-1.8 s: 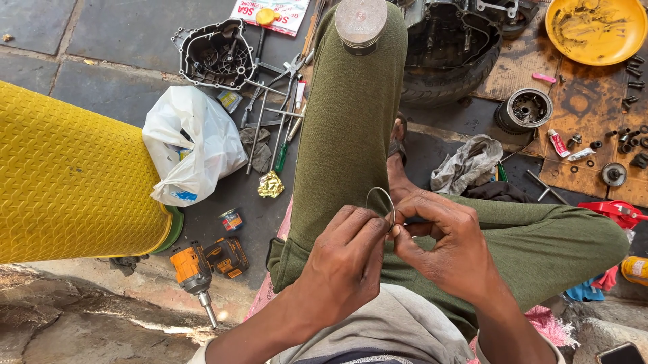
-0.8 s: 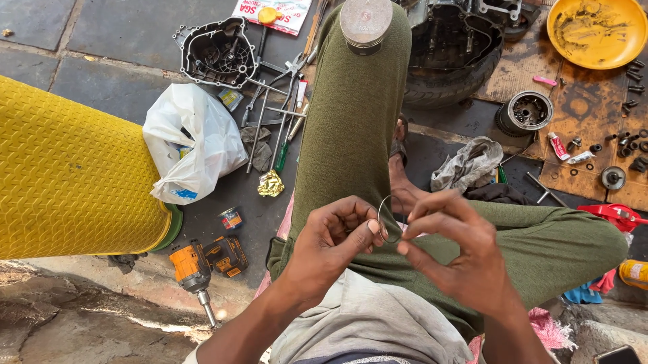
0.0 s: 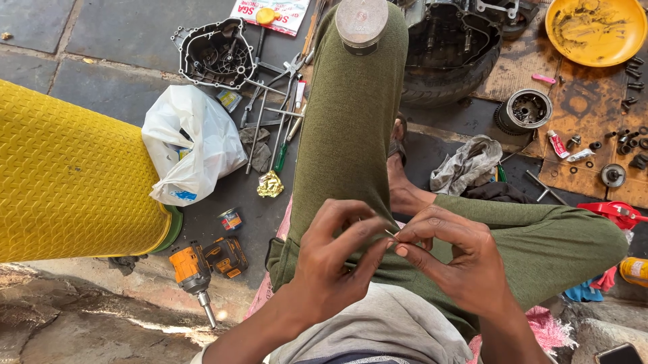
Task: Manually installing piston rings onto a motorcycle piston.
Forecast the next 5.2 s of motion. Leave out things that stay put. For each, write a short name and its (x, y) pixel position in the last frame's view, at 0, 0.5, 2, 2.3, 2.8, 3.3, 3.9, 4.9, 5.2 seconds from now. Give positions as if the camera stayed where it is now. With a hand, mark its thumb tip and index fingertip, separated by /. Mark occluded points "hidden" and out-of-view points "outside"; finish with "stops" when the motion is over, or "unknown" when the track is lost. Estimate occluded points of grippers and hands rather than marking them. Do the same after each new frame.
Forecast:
thin metal piston ring: (386, 232) (379, 226) (376, 217) (377, 221) (367, 231) (358, 242) (360, 236) (364, 237) (366, 239)
thin metal piston ring: (384, 231) (378, 225) (376, 217) (377, 221) (366, 231) (356, 242) (358, 236) (362, 237) (364, 239)
left hand: (387, 244)/(387, 227) (386, 242)/(384, 233) (375, 240)/(374, 234) (375, 241)/(373, 236) (368, 249)/(363, 245) (361, 256)/(359, 254) (366, 257)/(367, 249) (370, 257)/(373, 247) (369, 260)/(375, 248)
right hand: (398, 252)/(399, 236) (394, 251)/(398, 238) (386, 244)/(390, 230) (386, 248)/(387, 239) (377, 257)/(372, 251) (371, 261)/(367, 256) (373, 259)/(373, 240) (377, 255)/(392, 246) (378, 256)/(396, 245)

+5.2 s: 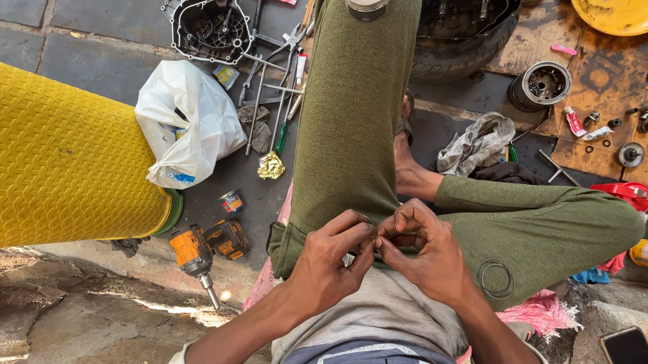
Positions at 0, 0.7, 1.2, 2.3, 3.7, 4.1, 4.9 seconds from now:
silver motorcycle piston: (367, 7) (367, 7) (367, 7) (367, 7) (455, 162) (495, 193) (482, 171)
thin metal piston ring: (368, 226) (369, 234) (369, 229) (406, 196) (478, 164) (484, 162) (459, 179)
thin metal piston ring: (366, 226) (366, 235) (365, 229) hidden hidden hidden (328, 224)
left hand: (371, 248)/(377, 236) (371, 243)/(370, 235) (370, 243)/(372, 234) (343, 243)/(349, 230) (446, 188)/(429, 137) (446, 228)/(453, 169) (403, 149)/(438, 140)
right hand: (380, 243)/(399, 232) (380, 247)/(394, 232) (386, 242)/(407, 225) (425, 207)/(425, 194) (483, 181)/(501, 166) (498, 186)/(516, 179) (463, 209)/(479, 204)

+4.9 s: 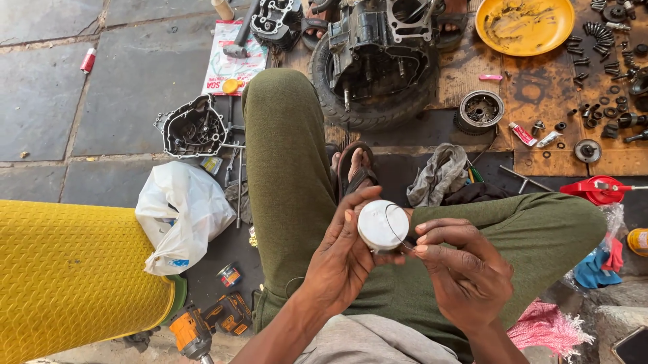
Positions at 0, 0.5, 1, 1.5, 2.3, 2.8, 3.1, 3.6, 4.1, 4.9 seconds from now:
silver motorcycle piston: (383, 225) (382, 225) (382, 223) (382, 222) (383, 220) (384, 221) (387, 227) (398, 250) (392, 246) (385, 237)
thin metal piston ring: (401, 224) (393, 218) (392, 216) (391, 215) (391, 216) (388, 218) (391, 225) (404, 247) (399, 244) (393, 235)
left hand: (345, 209)/(378, 193) (385, 248)/(383, 193) (386, 249)/(383, 192) (384, 248)/(383, 191) (390, 246)/(380, 191) (387, 246)/(381, 191) (390, 253)/(388, 198) (397, 277)/(396, 218) (392, 269)/(392, 220) (388, 266)/(387, 212)
right hand: (414, 251)/(421, 245) (407, 250)/(407, 243) (408, 251)/(401, 243) (410, 250)/(403, 240) (409, 243)/(404, 233) (402, 247)/(395, 239) (405, 256)/(405, 244) (408, 236)/(406, 219) (406, 224)/(406, 210) (413, 215)/(415, 209)

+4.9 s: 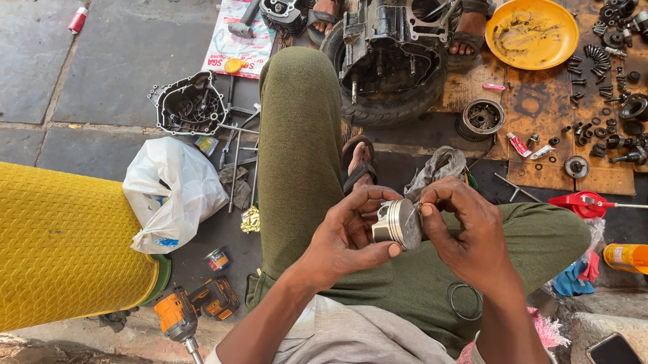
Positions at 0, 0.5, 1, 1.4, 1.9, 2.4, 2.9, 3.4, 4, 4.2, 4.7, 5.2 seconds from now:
silver motorcycle piston: (398, 224) (400, 234) (396, 232) (393, 232) (392, 234) (391, 231) (390, 233) (388, 275) (392, 293) (394, 292) (395, 287) (392, 281)
thin metal piston ring: (404, 223) (408, 234) (402, 232) (399, 232) (397, 234) (398, 230) (396, 234) (395, 283) (399, 301) (400, 300) (402, 295) (398, 292)
left hand: (399, 252)/(400, 201) (399, 258)/(407, 205) (393, 255)/(405, 210) (388, 253)/(399, 207) (386, 255)/(397, 203) (389, 261)/(401, 204) (381, 260)/(401, 205) (367, 300)/(396, 258) (362, 318)/(396, 281) (364, 313)/(397, 282) (367, 306)/(397, 271) (365, 299)/(397, 247)
right hand: (423, 207)/(427, 201) (417, 216)/(420, 202) (420, 217)/(420, 204) (413, 215)/(414, 203) (415, 216)/(416, 204) (416, 215)/(417, 206) (416, 214)/(419, 207) (424, 274)/(425, 258) (424, 285)/(419, 267) (429, 287)/(420, 271) (427, 283)/(416, 262) (422, 286)/(416, 261)

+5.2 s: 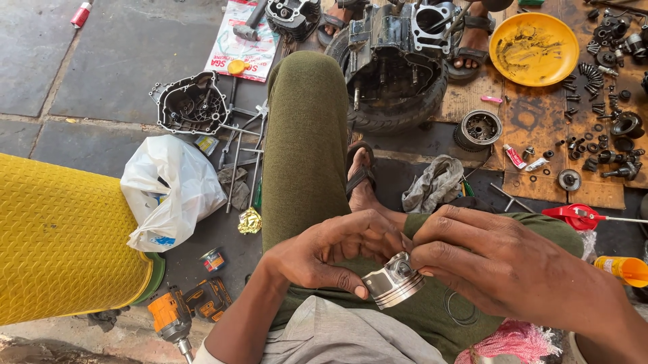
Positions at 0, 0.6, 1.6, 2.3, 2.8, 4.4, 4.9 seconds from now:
silver motorcycle piston: (393, 282) (390, 282) (384, 257) (348, 124) (340, 79) (331, 69) (330, 66)
thin metal piston ring: (399, 292) (395, 292) (391, 266) (352, 121) (341, 77) (332, 66) (331, 62)
left hand: (366, 299)/(398, 249) (363, 296)/(393, 243) (362, 277)/(388, 219) (337, 145)/(344, 98) (347, 115)/(330, 56) (349, 94)/(322, 48) (349, 86)/(321, 41)
right hand: (423, 287)/(418, 262) (418, 286)/(412, 264) (419, 268)/(410, 226) (360, 152)/(366, 85) (344, 107)/(347, 43) unknown

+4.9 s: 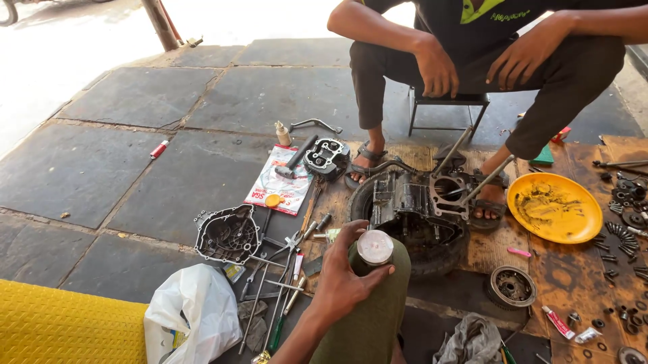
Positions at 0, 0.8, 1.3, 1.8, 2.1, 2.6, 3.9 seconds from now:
silver motorcycle piston: (374, 252) (354, 280) (385, 271) (401, 277) stops
thin metal piston ring: (375, 249) (354, 279) (384, 271) (400, 276) stops
left hand: (391, 270)/(366, 222) (378, 297)/(344, 249) (371, 307)/(331, 247) outside/(397, 350) outside/(461, 341) outside outside

